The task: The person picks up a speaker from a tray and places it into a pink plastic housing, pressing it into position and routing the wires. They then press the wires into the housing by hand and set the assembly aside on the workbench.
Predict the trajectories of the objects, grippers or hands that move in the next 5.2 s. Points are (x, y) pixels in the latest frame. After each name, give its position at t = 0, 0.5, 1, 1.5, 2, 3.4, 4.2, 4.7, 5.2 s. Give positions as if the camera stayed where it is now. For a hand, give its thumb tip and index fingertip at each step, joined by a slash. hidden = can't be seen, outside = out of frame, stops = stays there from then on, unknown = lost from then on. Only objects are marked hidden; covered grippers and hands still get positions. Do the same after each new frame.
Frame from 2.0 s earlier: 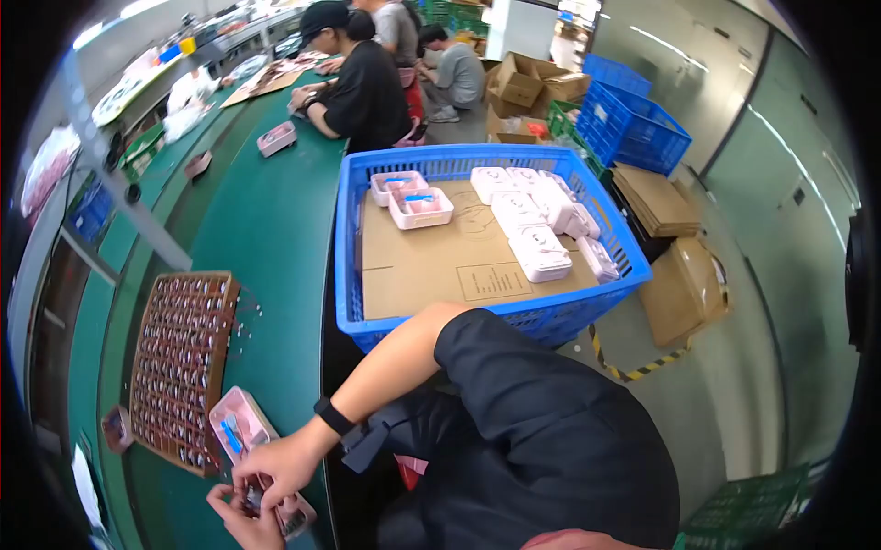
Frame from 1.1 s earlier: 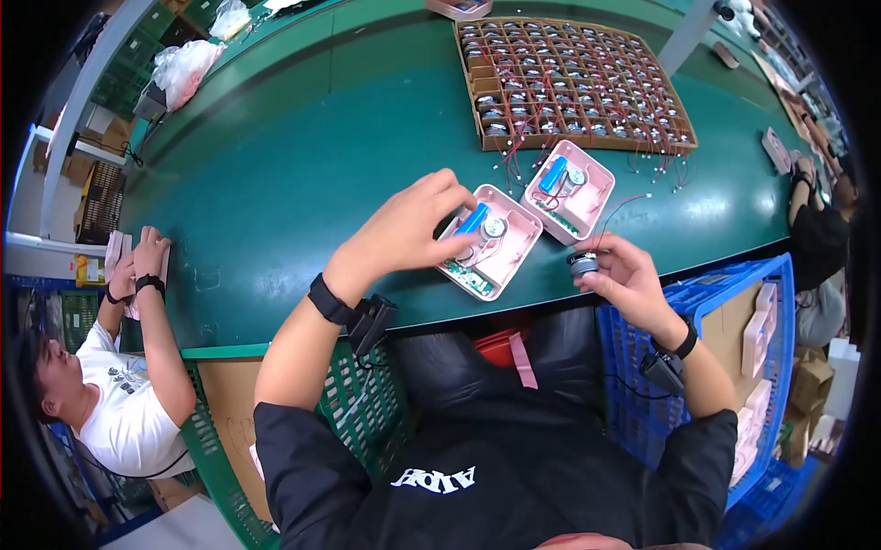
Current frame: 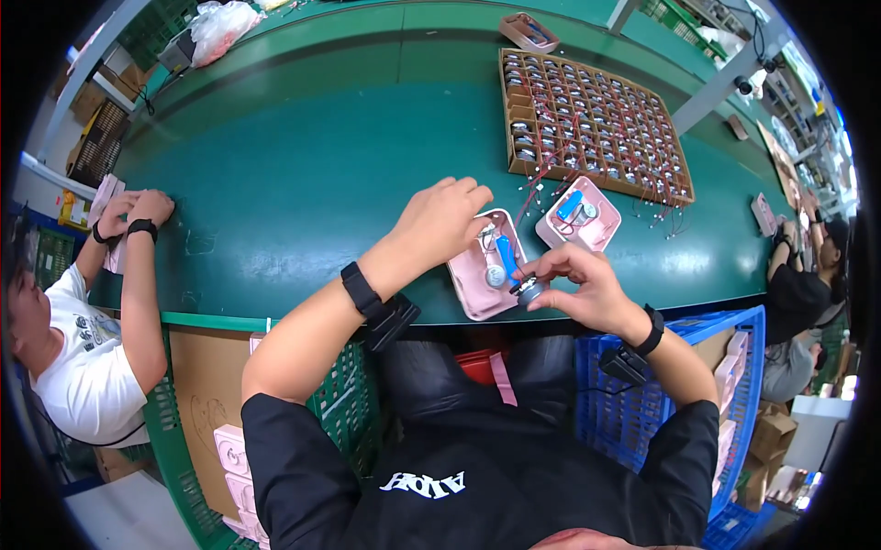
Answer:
pink plastic housing with blue battery: (487, 264) (454, 260) (492, 230) (492, 230) (480, 250) (466, 267) stops
small round speaker with wires: (529, 289) (463, 239) (469, 243) (476, 249) (446, 237) (451, 244) stops
left hand: (488, 227)/(479, 202) (437, 206)/(448, 179) (430, 199)/(442, 178) (458, 267)/(466, 250) (437, 252)/(437, 236) (440, 253)/(441, 242) (440, 257)/(438, 245) (439, 256)/(439, 243) (440, 254)/(446, 239)
right hand: (532, 305)/(541, 281) (460, 262)/(470, 217) (423, 266)/(437, 226) (469, 267)/(481, 234) (489, 294)/(493, 271) (468, 310)/(476, 294) unknown

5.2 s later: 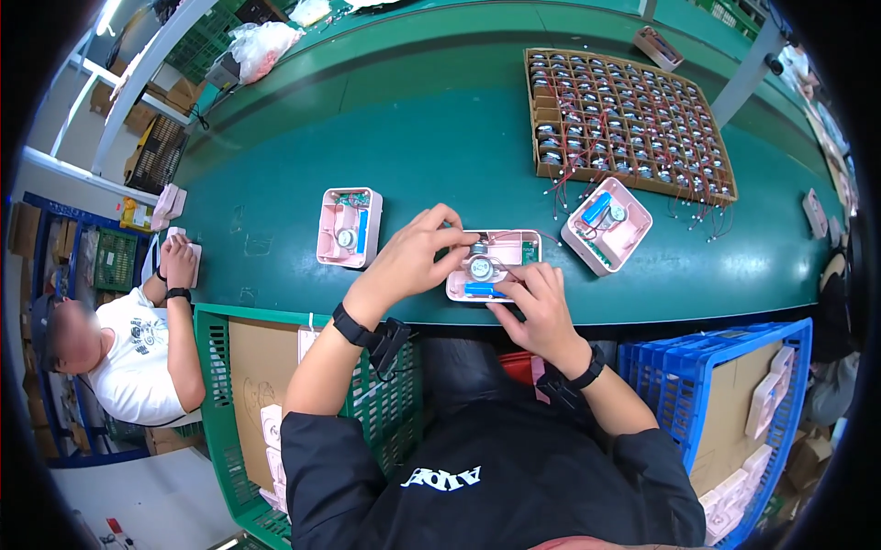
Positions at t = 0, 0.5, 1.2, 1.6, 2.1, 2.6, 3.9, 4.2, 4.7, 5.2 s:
pink plastic housing with blue battery: (494, 265) (497, 268) (492, 274) (496, 273) (497, 274) (495, 276) (496, 276) (505, 273) (493, 298) (504, 299)
left hand: (464, 254)/(471, 239) (473, 247)/(475, 238) (541, 237)/(547, 224) (518, 255)/(532, 247) (516, 275)/(525, 265) (514, 274)/(521, 264) (510, 276)/(515, 269) (510, 284)/(516, 275) (494, 294)/(498, 285) (493, 291)/(495, 283)
right hand: (494, 307)/(498, 289) (495, 303)/(499, 286) (513, 298)/(518, 286) (514, 301)/(518, 288) (517, 320)/(513, 309) (523, 322)/(516, 304) (519, 322)/(513, 309) (520, 325)/(510, 304) (523, 321)/(507, 303) (483, 339)/(532, 286)

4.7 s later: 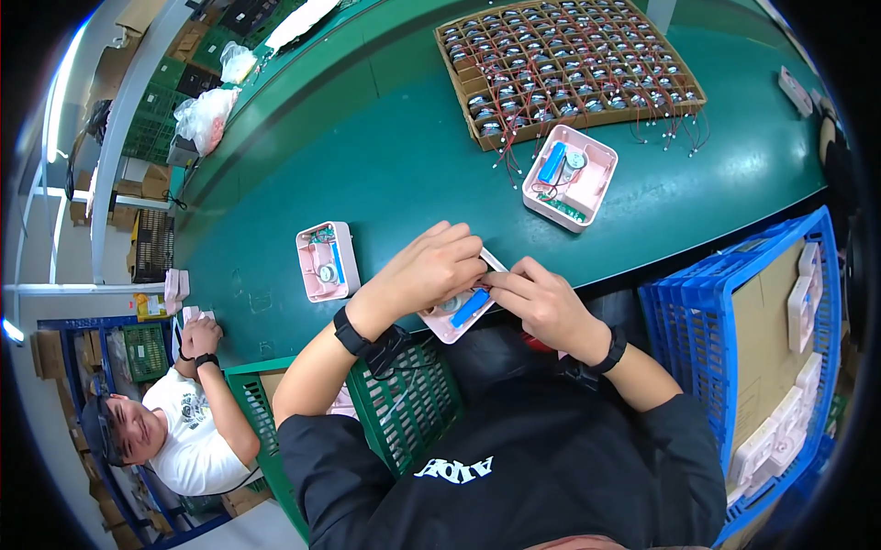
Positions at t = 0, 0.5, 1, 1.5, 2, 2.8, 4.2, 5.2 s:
pink plastic housing with blue battery: (461, 294) (478, 300) (482, 311) (482, 319) (477, 266) outside stops
pink plastic housing with blue battery: (570, 176) (570, 176) (570, 176) (570, 176) (570, 176) (561, 182) (505, 236) (499, 242)
small round speaker with wires: hidden hidden hidden hidden hidden (491, 130) (491, 130) (469, 176)
left hand: (476, 284)/(477, 274) (474, 281)/(473, 273) (468, 278)/(472, 267) (469, 279)/(475, 265) (464, 299)/(460, 274) (465, 266)/(461, 235) (478, 237)/(482, 203) (494, 211)/(463, 166)
right hand: (515, 301)/(491, 290) (480, 330)/(505, 268) (472, 320)/(499, 255) (473, 316)/(499, 251) (576, 298)/(589, 268) (587, 217)/(586, 183) (496, 109)/(498, 103) (460, 157)/(476, 154)

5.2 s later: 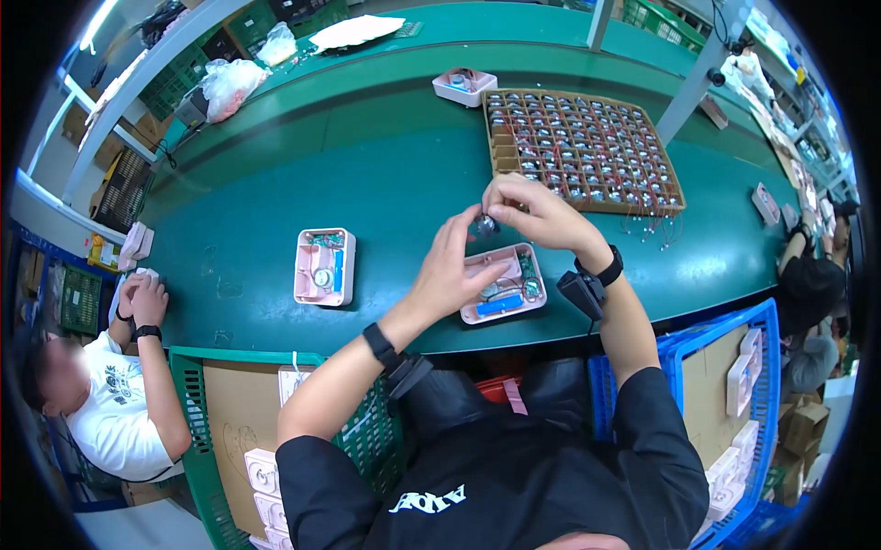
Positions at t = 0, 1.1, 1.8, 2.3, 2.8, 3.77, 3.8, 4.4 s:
small round speaker with wires: (486, 224) (514, 188) (475, 263) (538, 263) (515, 261) (473, 266) stops
left hand: (500, 259)/(486, 214) (502, 181)/(498, 180) (505, 257)/(482, 196) (529, 290)/(536, 263) (504, 275)/(510, 259) (468, 280)/(463, 272) (468, 281)/(463, 272) (457, 252)/(455, 244)
right hand: (488, 206)/(499, 207) (526, 209)/(531, 184) (481, 286)/(467, 261) (533, 269)/(543, 231) (513, 276)/(520, 246) (538, 262)/(526, 255) (537, 262)/(526, 255) (527, 271)/(533, 248)

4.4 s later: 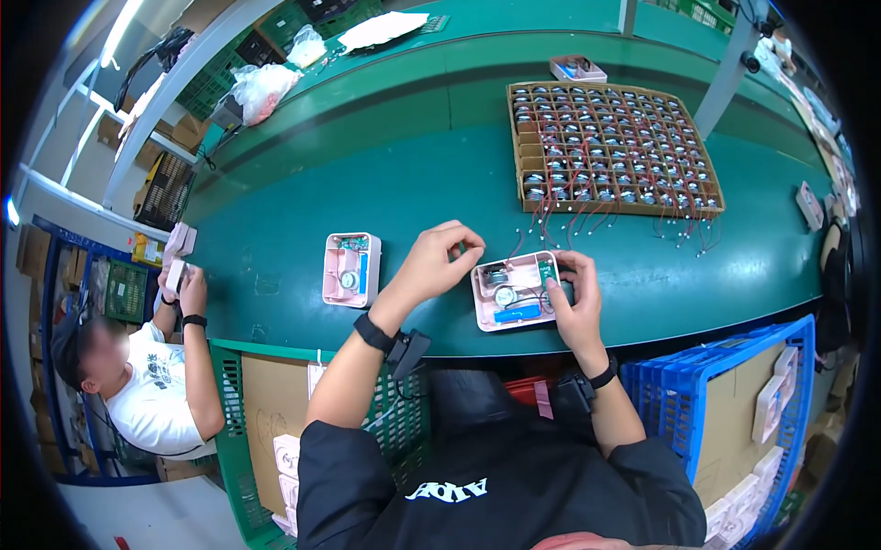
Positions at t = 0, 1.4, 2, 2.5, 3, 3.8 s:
pink plastic housing with blue battery: (518, 290) (513, 293) (521, 291) (523, 293) (524, 295) (542, 300)
left hand: (479, 258)/(478, 249) (531, 241)/(540, 246) (531, 253)/(530, 247) (523, 263)/(527, 253) (540, 279)/(544, 266) (524, 301)/(528, 294)
right hand: (551, 278)/(559, 255) (544, 281)/(554, 260) (542, 311)/(551, 290) (537, 312)/(544, 302) stops

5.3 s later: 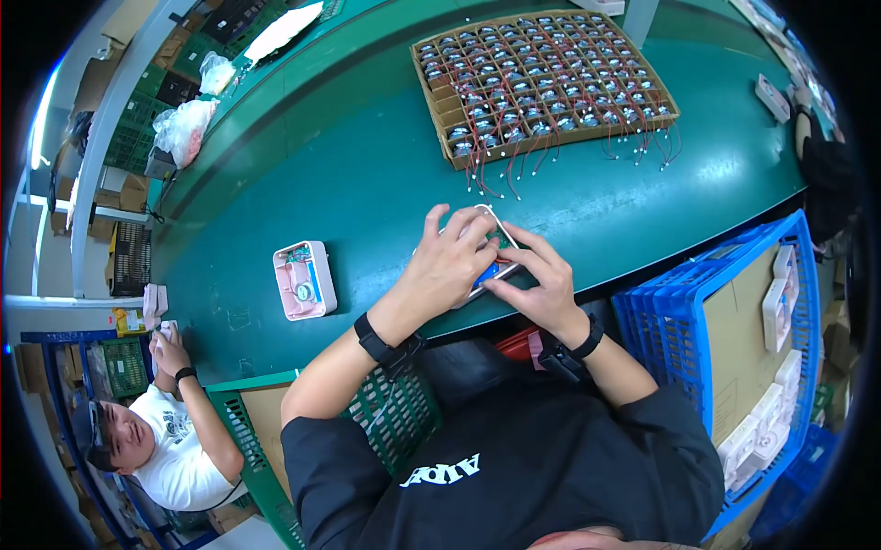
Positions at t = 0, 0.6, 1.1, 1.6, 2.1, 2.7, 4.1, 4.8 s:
pink plastic housing with blue battery: (476, 257) (370, 233) (285, 86) stops
pink plastic housing with blue battery: (304, 279) (307, 279) (337, 253) (398, 253) (456, 264) stops
small round speaker with wires: (463, 148) (463, 148) (464, 142) (462, 133) (448, 264) (451, 273) (429, 256) hidden
left hand: (485, 264)/(495, 243) (338, 301)/(312, 273) (349, 286)/(345, 263) (374, 236)/(366, 221) (428, 255)/(419, 235) (465, 289)/(453, 247) (430, 266)/(424, 259) (457, 217)/(449, 206)
right hand: (494, 278)/(500, 252) (402, 249)/(393, 225) (459, 127)/(473, 115) (473, 119)/(479, 118) (469, 215)/(480, 226) (491, 230)/(497, 250) (478, 263)/(483, 211) (474, 254)/(489, 210)

